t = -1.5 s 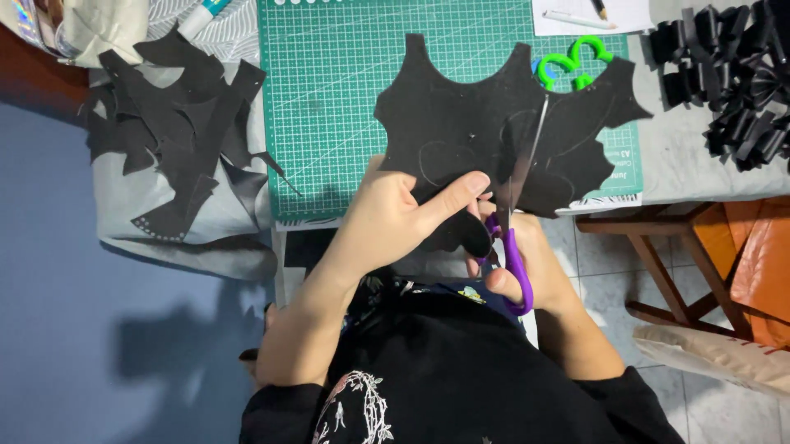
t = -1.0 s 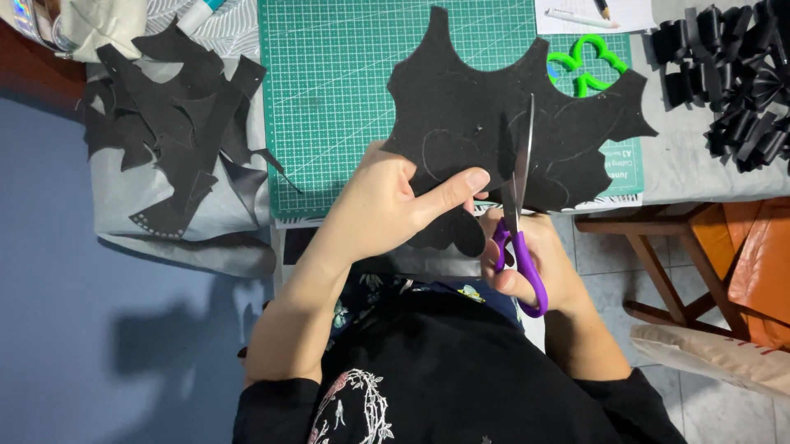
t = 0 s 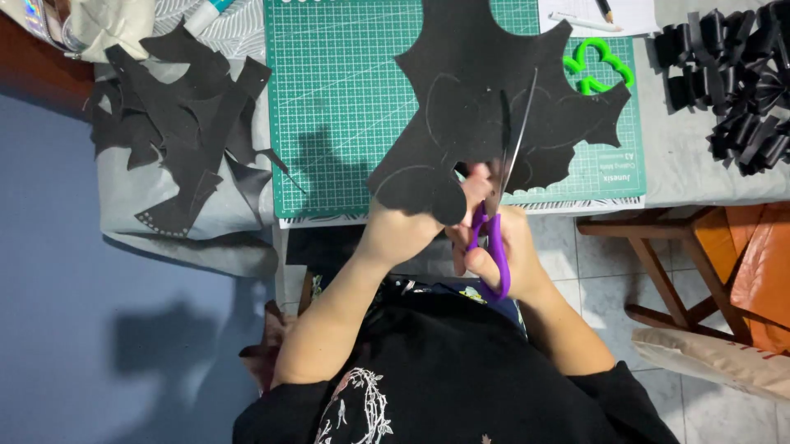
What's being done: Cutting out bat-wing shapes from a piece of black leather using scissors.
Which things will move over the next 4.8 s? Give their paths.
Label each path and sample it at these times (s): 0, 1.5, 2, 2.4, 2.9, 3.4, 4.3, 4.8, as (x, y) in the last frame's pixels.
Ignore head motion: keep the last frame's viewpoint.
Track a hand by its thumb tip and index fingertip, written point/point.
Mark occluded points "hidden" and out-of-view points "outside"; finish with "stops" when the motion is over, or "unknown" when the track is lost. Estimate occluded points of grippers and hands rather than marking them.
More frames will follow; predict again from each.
purple-handled scissors: (494, 207) (515, 217) (479, 222) (492, 208) (499, 209) (512, 209) (525, 208) (526, 206)
black leather piece with traced wings: (481, 123) (489, 131) (456, 109) (481, 127) (487, 130) (491, 137) (481, 147) (476, 147)
left hand: (462, 192)/(476, 212) (487, 174)/(483, 177) (458, 144)/(455, 154) (470, 160)/(458, 188) (471, 168)/(451, 200) (470, 167)/(458, 196) (467, 184)/(461, 185) (465, 183)/(451, 202)
right hand: (466, 262)/(470, 252) (494, 282)/(498, 256) (470, 285)/(455, 260) (479, 269)/(465, 249) (481, 270)/(481, 252) (499, 287)/(512, 256) (523, 286)/(528, 243) (533, 280)/(544, 243)

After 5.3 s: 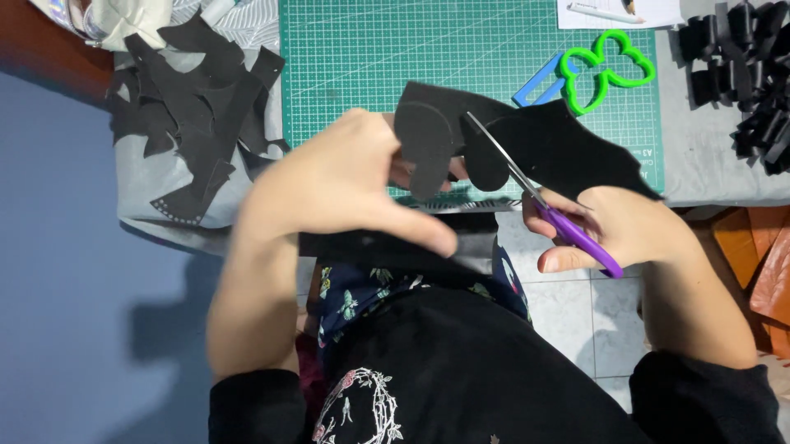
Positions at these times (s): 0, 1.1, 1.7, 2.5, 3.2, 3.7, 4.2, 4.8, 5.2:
purple-handled scissors: (541, 201) (510, 205) (509, 206) (519, 203) (537, 210) (548, 209) (532, 206) (510, 206) (516, 206)
black leather piece with traced wings: (494, 136) (510, 129) (505, 128) (512, 137) (506, 155) (499, 159) (506, 154) (510, 153) (503, 157)
left hand: (448, 254)/(449, 178) (489, 155)/(463, 170) (486, 158)/(483, 161) (484, 155)/(471, 174) (472, 161)/(466, 163) (470, 166)/(453, 175) (487, 152)/(465, 169) (490, 160)/(475, 166) (484, 152)/(459, 160)
right hand: (542, 277)/(559, 238) (493, 264)/(467, 237) (499, 261)/(479, 238) (507, 269)/(491, 231) (517, 283)/(538, 252) (538, 287)/(571, 254) (525, 279)/(527, 250) (499, 265)/(453, 180) (493, 264)/(494, 247)

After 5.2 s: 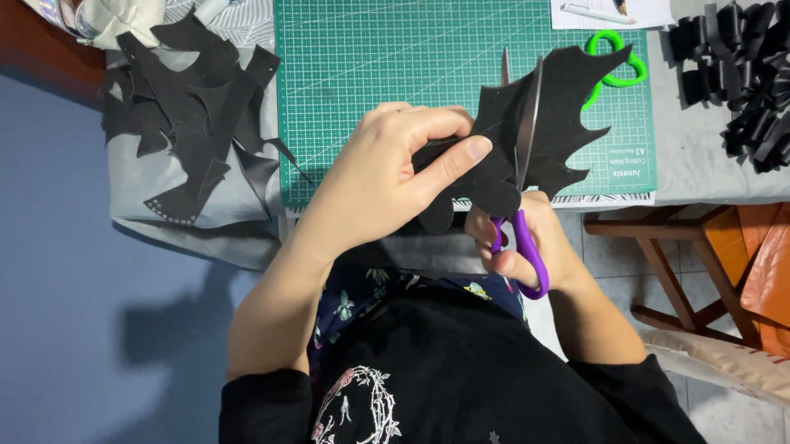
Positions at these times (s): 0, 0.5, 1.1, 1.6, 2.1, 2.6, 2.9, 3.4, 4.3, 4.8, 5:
purple-handled scissors: (516, 203) (529, 205) (544, 209) (511, 177) (459, 191) (478, 220) (492, 212) (495, 214) (508, 221) (483, 244) (498, 221)
black leather piece with traced wings: (504, 154) (490, 164) (471, 176) (445, 95) (398, 77) (435, 67) (447, 80) (452, 84) (453, 79) (431, 60) (457, 50)
left hand: (486, 149)/(460, 157) (475, 154)/(453, 162) (466, 165)/(458, 160) (378, 123)/(411, 72) (449, 122)/(432, 121) (458, 143)/(424, 100) (468, 156)/(440, 107) (468, 158)/(438, 112) (465, 166)/(440, 88) (444, 128)/(409, 57) (466, 104)/(419, 15)
right hand: (494, 260)/(494, 244) (509, 276)/(532, 251) (528, 282)/(562, 254) (483, 228)/(488, 222) (425, 240)/(433, 231) (470, 290)/(454, 260) (479, 277)/(466, 253) (478, 275)/(476, 255) (488, 295)/(509, 273) (479, 310)/(476, 289) (506, 302)/(473, 266)

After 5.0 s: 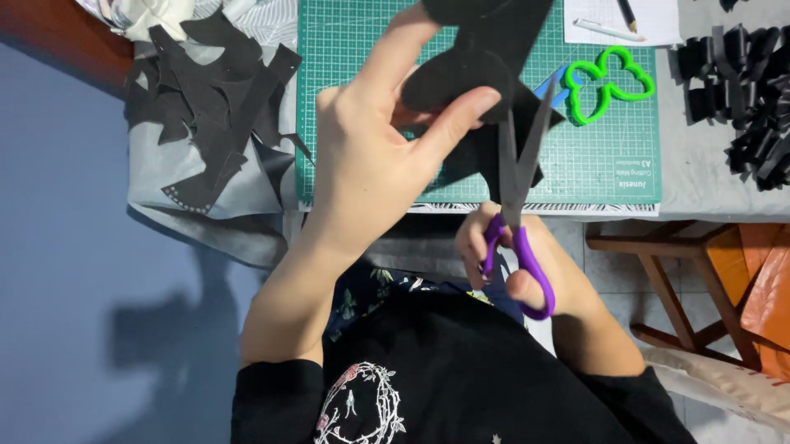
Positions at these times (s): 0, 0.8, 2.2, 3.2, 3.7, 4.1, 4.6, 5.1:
purple-handled scissors: (511, 215) (514, 203) (521, 210) (528, 218) stops
black leather piece with traced wings: (481, 47) (506, 104) (504, 110) (512, 131) (516, 142) (520, 144) (520, 151) (519, 153)
left hand: (487, 100)/(450, 12) (495, 159)/(483, 87) (492, 161)/(485, 70) (488, 171)/(493, 65) (491, 181)/(506, 69) (487, 180)/(508, 78) (486, 190)/(511, 83) (483, 189)/(509, 87)
right hand: (518, 289)/(483, 260) (493, 254)/(494, 244) (500, 274)/(519, 256) (513, 281)/(538, 258) (515, 280)/(535, 253) (522, 281)/(545, 253) stops

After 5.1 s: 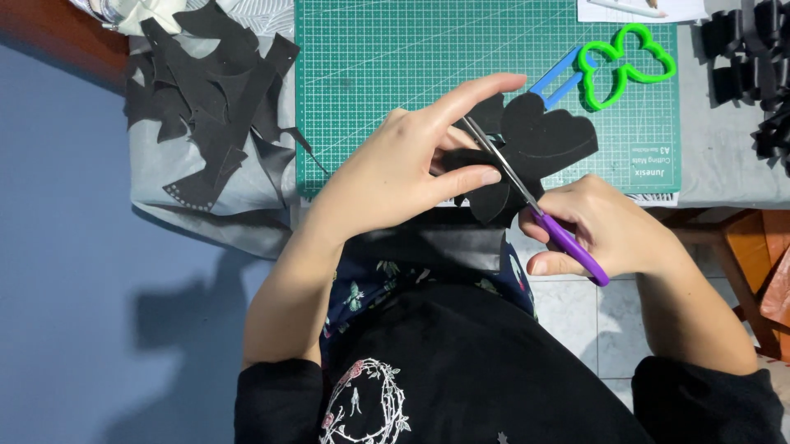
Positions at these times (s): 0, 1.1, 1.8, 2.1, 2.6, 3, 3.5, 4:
purple-handled scissors: (535, 207) (492, 206) (489, 208) (488, 208) (495, 206) stops
black leather piece with traced wings: (525, 148) (483, 157) (482, 157) (478, 169) (490, 172) (490, 170) (485, 173) (512, 164)
left hand: (487, 186)/(514, 77) (475, 171)/(469, 163) (476, 172)/(475, 158) (475, 166)/(473, 156) (481, 158)/(480, 155) (483, 155)/(481, 153) (481, 157)/(477, 153) (483, 163)/(485, 164)
right hand: (525, 277)/(553, 247) (465, 273)/(467, 254) (459, 269)/(474, 256) (460, 268)/(476, 260) (462, 270)/(475, 258) (464, 269)/(479, 254) (464, 271)/(487, 259) (485, 270)/(469, 255)

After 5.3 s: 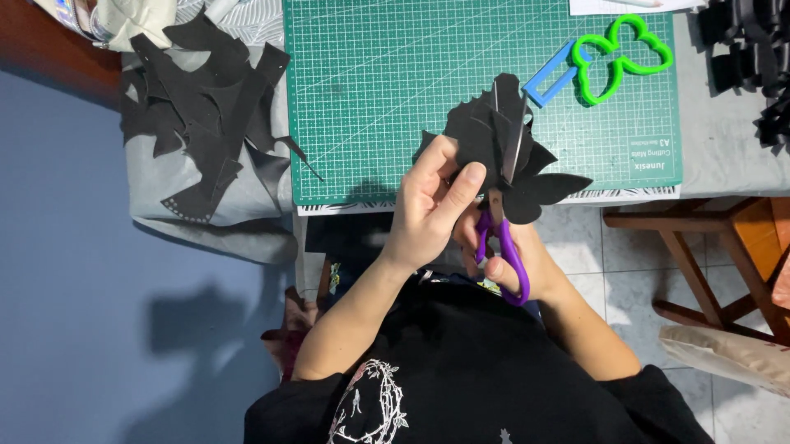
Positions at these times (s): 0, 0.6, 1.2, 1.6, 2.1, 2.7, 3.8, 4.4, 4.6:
purple-handled scissors: (497, 207) (503, 207) (498, 211) (504, 208) (514, 213) (520, 213) (513, 184) (549, 132) (565, 137)
black leather piece with traced wings: (504, 170) (499, 170) (489, 172) (484, 178) (482, 185) (479, 182) (461, 152) (391, 85) (382, 79)
left hand: (477, 163)/(477, 173) (478, 171)/(477, 176) (469, 156)/(472, 172) (472, 162)/(477, 175) (475, 160)/(475, 176) (473, 162)/(473, 178) (461, 143)/(468, 153) (366, 66)/(374, 56) (358, 60)/(368, 53)
right hand: (493, 277)/(473, 248) (489, 271)/(491, 260) (476, 270)/(493, 266) (487, 270)/(487, 257) (493, 277)/(517, 261) (499, 280)/(528, 263) (495, 234)/(526, 232) (526, 164)/(528, 172) (540, 165)/(542, 178)

